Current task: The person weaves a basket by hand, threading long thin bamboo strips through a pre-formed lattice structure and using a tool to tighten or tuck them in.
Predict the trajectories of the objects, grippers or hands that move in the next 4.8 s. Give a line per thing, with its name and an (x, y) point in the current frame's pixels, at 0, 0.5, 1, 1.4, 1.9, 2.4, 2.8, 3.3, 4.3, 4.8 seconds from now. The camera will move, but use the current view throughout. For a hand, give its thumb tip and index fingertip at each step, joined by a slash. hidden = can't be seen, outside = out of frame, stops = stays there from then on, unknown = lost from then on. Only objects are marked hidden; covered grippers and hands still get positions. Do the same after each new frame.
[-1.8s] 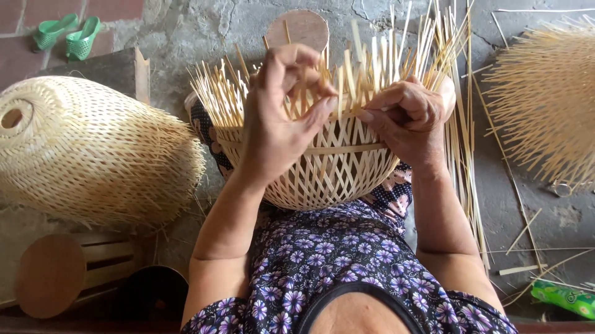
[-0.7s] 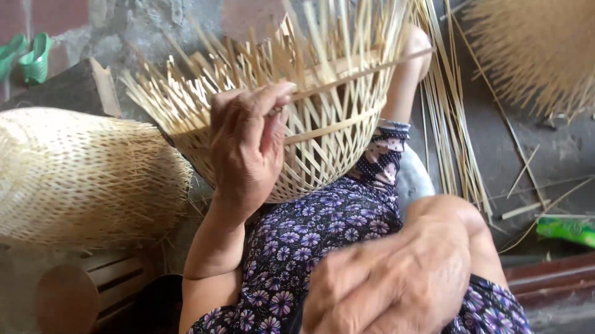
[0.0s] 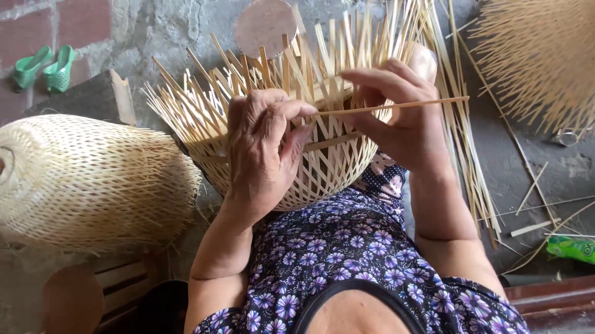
thin bamboo weaving strip: (386, 107) (386, 105) (392, 111) (391, 99) (383, 94) (363, 95) (380, 135) (387, 91) (381, 88) (378, 94)
left hand: (314, 122)/(306, 109) (313, 122)/(303, 106) (314, 122)/(307, 107) (313, 122)/(308, 102) (313, 117)/(298, 76) (311, 109)/(300, 90) (318, 111)/(313, 111) (317, 105)/(317, 82) (330, 110)/(320, 64) (331, 110)/(313, 64)
right hand: (339, 115)/(345, 71) (314, 114)/(333, 104) (313, 111)/(343, 103) (320, 111)/(346, 105) (322, 115)/(335, 96) (319, 117)/(350, 105) (323, 106)/(336, 103) (336, 109)/(346, 96) (334, 89)/(343, 72) (332, 87)/(336, 75)

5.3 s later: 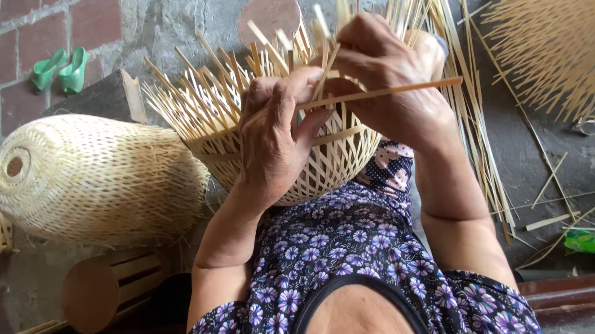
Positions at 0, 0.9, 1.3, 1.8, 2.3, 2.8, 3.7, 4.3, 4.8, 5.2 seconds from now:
thin bamboo weaving strip: (383, 92) (372, 88) (389, 94) (389, 112) (374, 57) (370, 71) (368, 78) (372, 78) (369, 80) (365, 83)
left hand: (331, 105)/(315, 76) (310, 112)/(298, 94) (316, 122)/(299, 106) (316, 114)/(297, 108) (304, 103)/(296, 96) (299, 86)/(288, 98) (302, 85)/(273, 57) (347, 198)/(328, 147) (315, 156)/(275, 124) (299, 124)/(277, 98)
right hand: (320, 82)/(336, 74) (302, 106)/(320, 92) (318, 103)/(326, 83) (301, 114)/(309, 91) (305, 104)/(312, 95) (340, 80)/(355, 80) (343, 112)/(342, 91) (357, 92)/(354, 80) (350, 87)/(358, 88) (353, 87)/(363, 90)

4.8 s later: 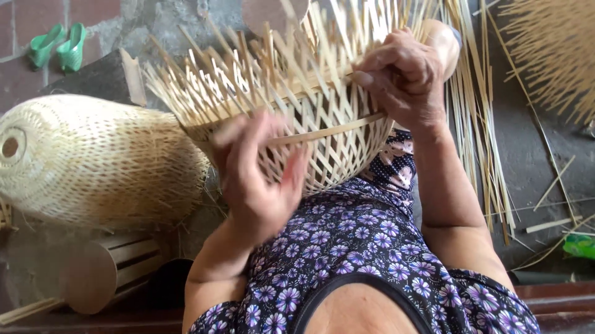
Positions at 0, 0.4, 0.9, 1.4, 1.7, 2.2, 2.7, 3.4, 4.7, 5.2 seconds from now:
partly woven bamboo basket: (290, 107) (288, 113) (283, 112) (287, 113) (289, 113) (283, 106) (284, 114) (299, 106) (281, 128) (271, 131)
thin bamboo weaving strip: (377, 67) (373, 70) (368, 71) (372, 71) (369, 70) (368, 62) (373, 72) (372, 79) (311, 117) (316, 110)
left hand: (318, 147)/(277, 111) (302, 112)/(279, 84) (308, 78)/(294, 85) (322, 67)/(309, 66) (338, 74)/(310, 37) (335, 132)/(293, 82) (329, 129)/(299, 89) (311, 146)/(284, 116) (273, 151)/(249, 128) (276, 147)/(249, 123)
right hand: (356, 73)/(364, 75) (360, 74)/(370, 78) (355, 76)/(368, 76) (356, 75)/(368, 76) (355, 78)/(367, 78) (361, 66)/(375, 68) (402, 109)/(452, 39) (411, 93)/(426, 19) (377, 132)/(437, 42) (315, 190)/(305, 190)

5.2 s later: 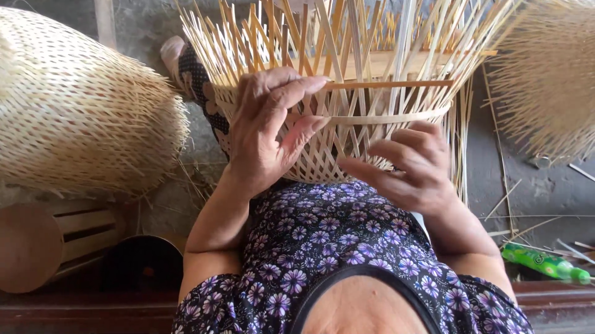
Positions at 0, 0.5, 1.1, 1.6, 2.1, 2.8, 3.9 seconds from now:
partly woven bamboo basket: (330, 97) (334, 97) (339, 102) (307, 115) (324, 115) (341, 113) (348, 104)
thin bamboo weaving strip: (389, 84) (387, 83) (385, 94) (376, 111) (385, 96) (391, 123) (391, 97)
left hand: (325, 117)/(313, 82) (323, 116)/(312, 79) (319, 110)/(319, 80) (313, 107)/(309, 96) (321, 110)/(312, 82) (343, 109)/(341, 102) (343, 96)/(349, 75)
right hand: (348, 170)/(349, 166) (344, 148)/(329, 147) (383, 120)/(404, 128) (375, 103)/(385, 58) (353, 94)/(357, 70) (375, 125)/(368, 114) (360, 102)/(371, 84)

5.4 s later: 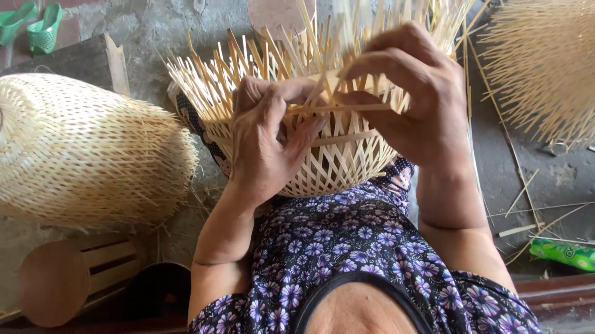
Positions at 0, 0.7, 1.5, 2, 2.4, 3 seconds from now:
thin bamboo weaving strip: (344, 108) (341, 114) (337, 136) (341, 117) (345, 116) (334, 100)
left hand: (328, 108)/(313, 87) (328, 110)/(317, 96) (329, 108)/(326, 109) (328, 106)/(325, 92) (330, 108)/(325, 91) (329, 109)/(303, 83)
right hand: (340, 99)/(355, 74) (338, 108)/(348, 85) (330, 112)/(343, 88) (336, 93)/(341, 51) (331, 102)/(343, 76) (348, 86)/(347, 66)

